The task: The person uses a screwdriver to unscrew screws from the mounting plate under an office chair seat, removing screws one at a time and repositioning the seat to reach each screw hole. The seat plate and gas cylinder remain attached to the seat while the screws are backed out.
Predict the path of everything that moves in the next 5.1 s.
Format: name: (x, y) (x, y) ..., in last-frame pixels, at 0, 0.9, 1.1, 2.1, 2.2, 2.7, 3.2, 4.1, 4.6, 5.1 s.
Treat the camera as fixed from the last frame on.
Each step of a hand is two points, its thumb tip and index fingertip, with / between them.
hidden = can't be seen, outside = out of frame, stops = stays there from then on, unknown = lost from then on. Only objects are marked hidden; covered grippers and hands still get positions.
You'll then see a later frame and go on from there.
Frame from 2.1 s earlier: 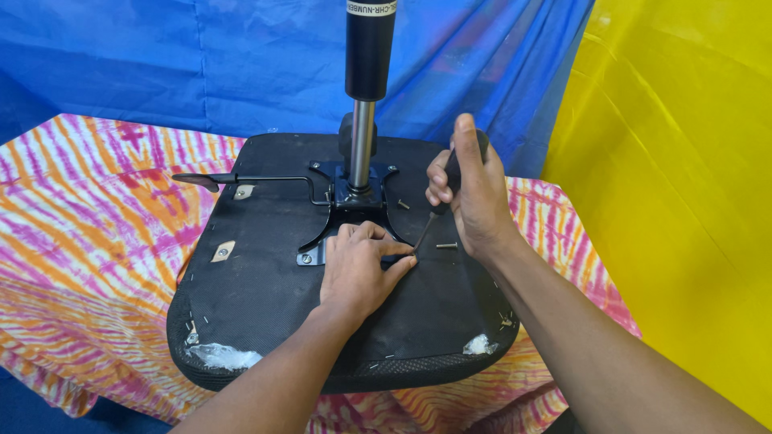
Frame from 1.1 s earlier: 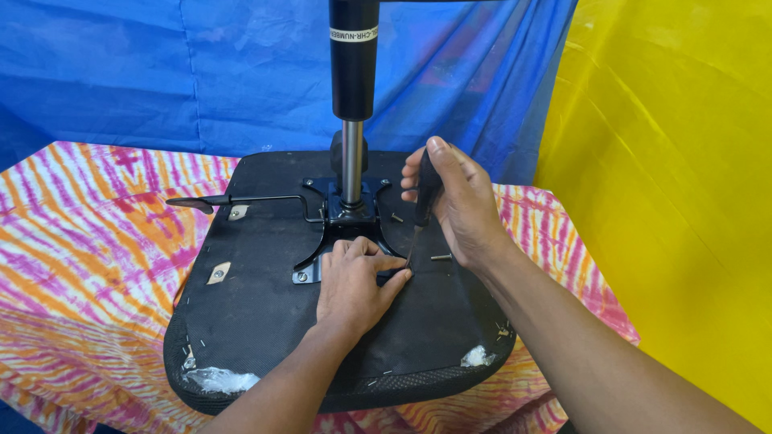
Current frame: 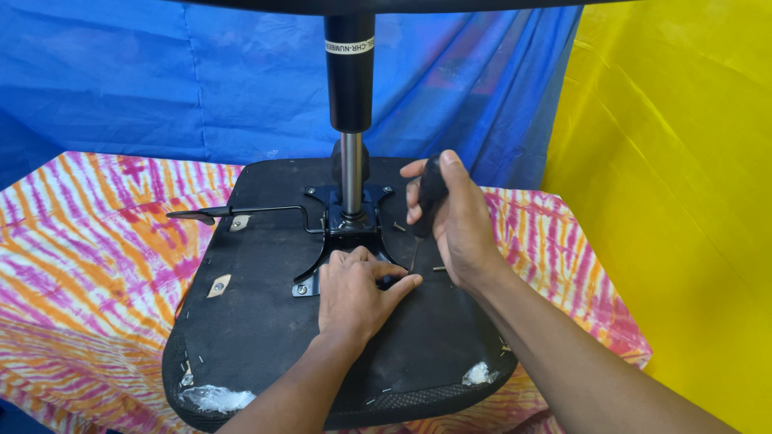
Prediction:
black-handled screwdriver: (426, 212) (437, 213) (439, 207) (424, 212) (420, 216) (420, 216) (419, 215) (421, 216) (411, 220) (414, 217)
left hand: (420, 286)/(402, 274) (413, 283)/(403, 274) (415, 281)/(407, 273) (409, 279)/(404, 268) (409, 280)/(404, 268) (409, 282)/(403, 272) (389, 276)/(399, 274) stops
right hand: (450, 154)/(410, 170) (442, 158)/(429, 172) (442, 147)/(429, 171) (459, 151)/(413, 174) (446, 158)/(397, 178) (411, 168)/(408, 179) (445, 149)/(396, 180) (446, 156)/(398, 169) (396, 177)/(403, 186) (433, 158)/(395, 181)

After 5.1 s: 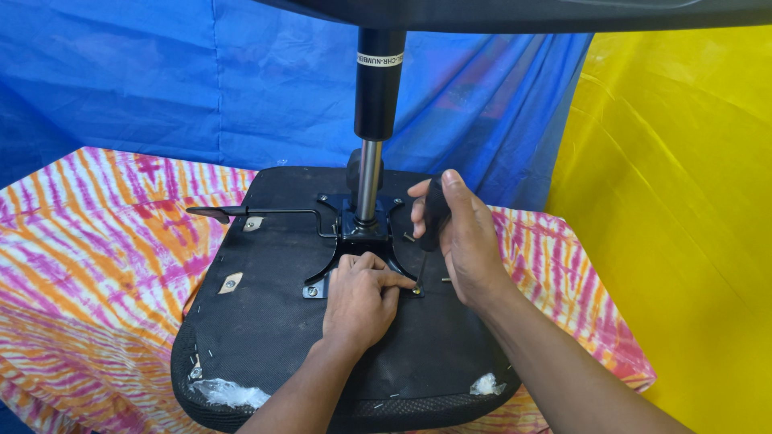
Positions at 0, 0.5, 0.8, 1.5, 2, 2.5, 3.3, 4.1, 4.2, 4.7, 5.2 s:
left hand: (393, 285)/(411, 284) (399, 288)/(413, 284) (415, 300)/(411, 284) (416, 297)/(409, 285) (413, 295)/(410, 284) (420, 292)/(412, 284) (416, 295)/(408, 287) (416, 295)/(406, 288) (417, 295)/(406, 288) (413, 292)/(409, 289) (403, 289)/(410, 285)
right hand: (454, 174)/(414, 194) (430, 178)/(430, 199) (468, 175)/(422, 195) (458, 176)/(412, 194) (429, 176)/(421, 192) (453, 172)/(408, 183) (469, 168)/(420, 186) (441, 167)/(432, 193) (473, 168)/(429, 189) (426, 184)/(431, 191) (457, 170)/(416, 189)

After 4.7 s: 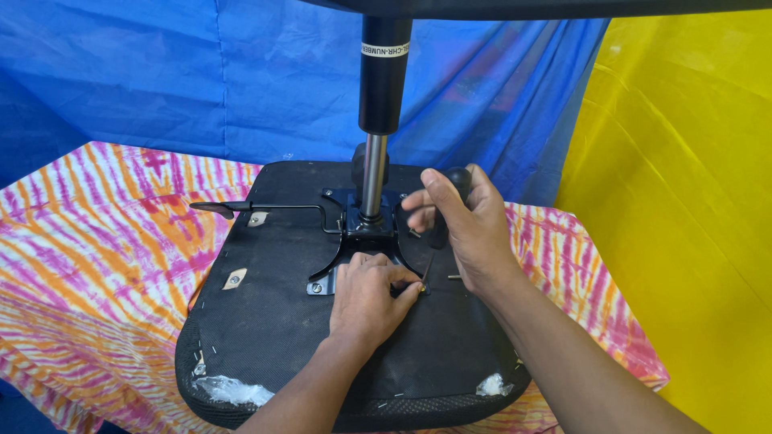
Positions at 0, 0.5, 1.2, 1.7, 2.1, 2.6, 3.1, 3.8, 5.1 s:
right hand: (433, 177)/(438, 184) (466, 162)/(423, 182) (477, 163)/(427, 179) (443, 170)/(442, 187) (464, 166)/(423, 192) (432, 170)/(432, 196) (461, 167)/(431, 193) (468, 162)/(433, 187) (491, 168)/(435, 183)

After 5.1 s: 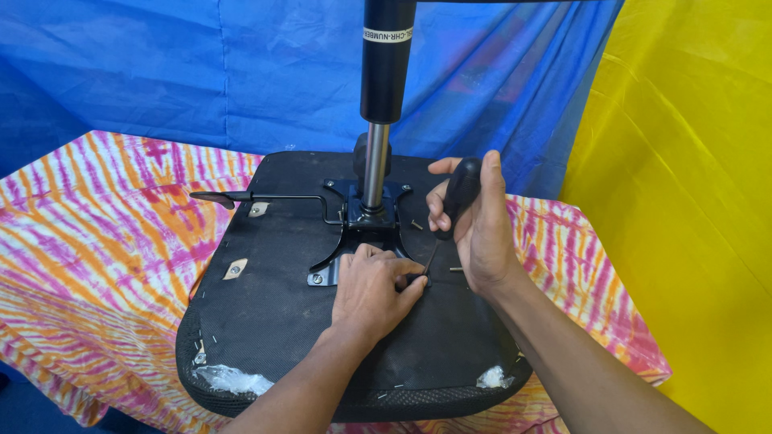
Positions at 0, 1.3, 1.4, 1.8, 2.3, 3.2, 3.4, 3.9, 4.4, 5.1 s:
right hand: (496, 157)/(438, 173) (475, 151)/(441, 179) (477, 148)/(441, 178) (502, 144)/(454, 181) (505, 146)/(451, 174) (497, 153)/(439, 178) (480, 149)/(442, 177) (489, 148)/(435, 167) (459, 146)/(443, 172) (479, 142)/(451, 167)

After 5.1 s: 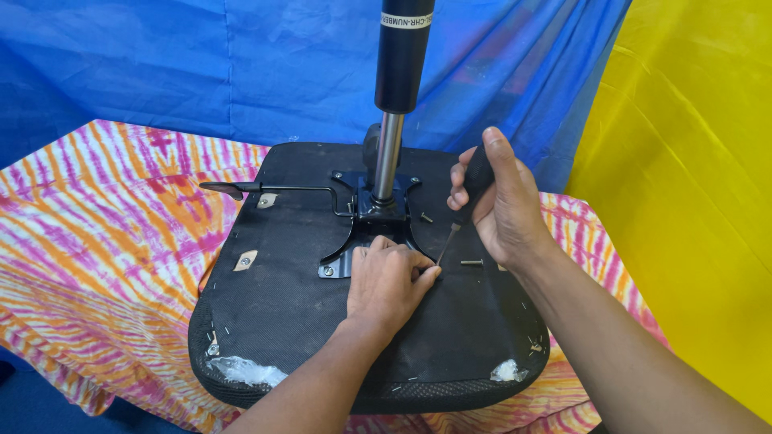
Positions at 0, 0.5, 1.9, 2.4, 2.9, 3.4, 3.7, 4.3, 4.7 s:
right hand: (499, 134)/(469, 160) (505, 140)/(459, 171) (514, 151)/(468, 174) (484, 142)/(452, 161) (499, 143)/(455, 167) (513, 125)/(478, 178) (465, 149)/(463, 158) (524, 145)/(478, 170) (531, 141)/(463, 166)

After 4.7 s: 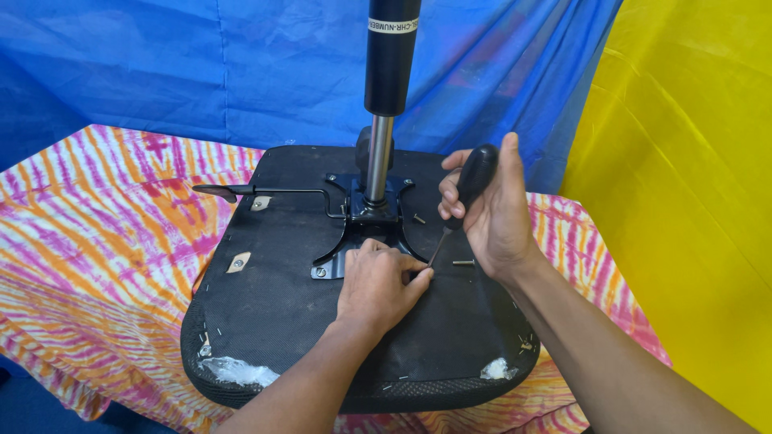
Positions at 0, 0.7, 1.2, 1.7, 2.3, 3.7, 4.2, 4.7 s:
black-handled screwdriver: (462, 205) (460, 208) (452, 208) (454, 208) (451, 206) (444, 206) (457, 202) (456, 200)
right hand: (516, 141)/(451, 167) (489, 142)/(454, 167) (464, 156)/(453, 170) (495, 144)/(452, 166) (475, 147)/(437, 158) (468, 139)/(435, 150) (488, 112)/(468, 157) (460, 105)/(464, 161)

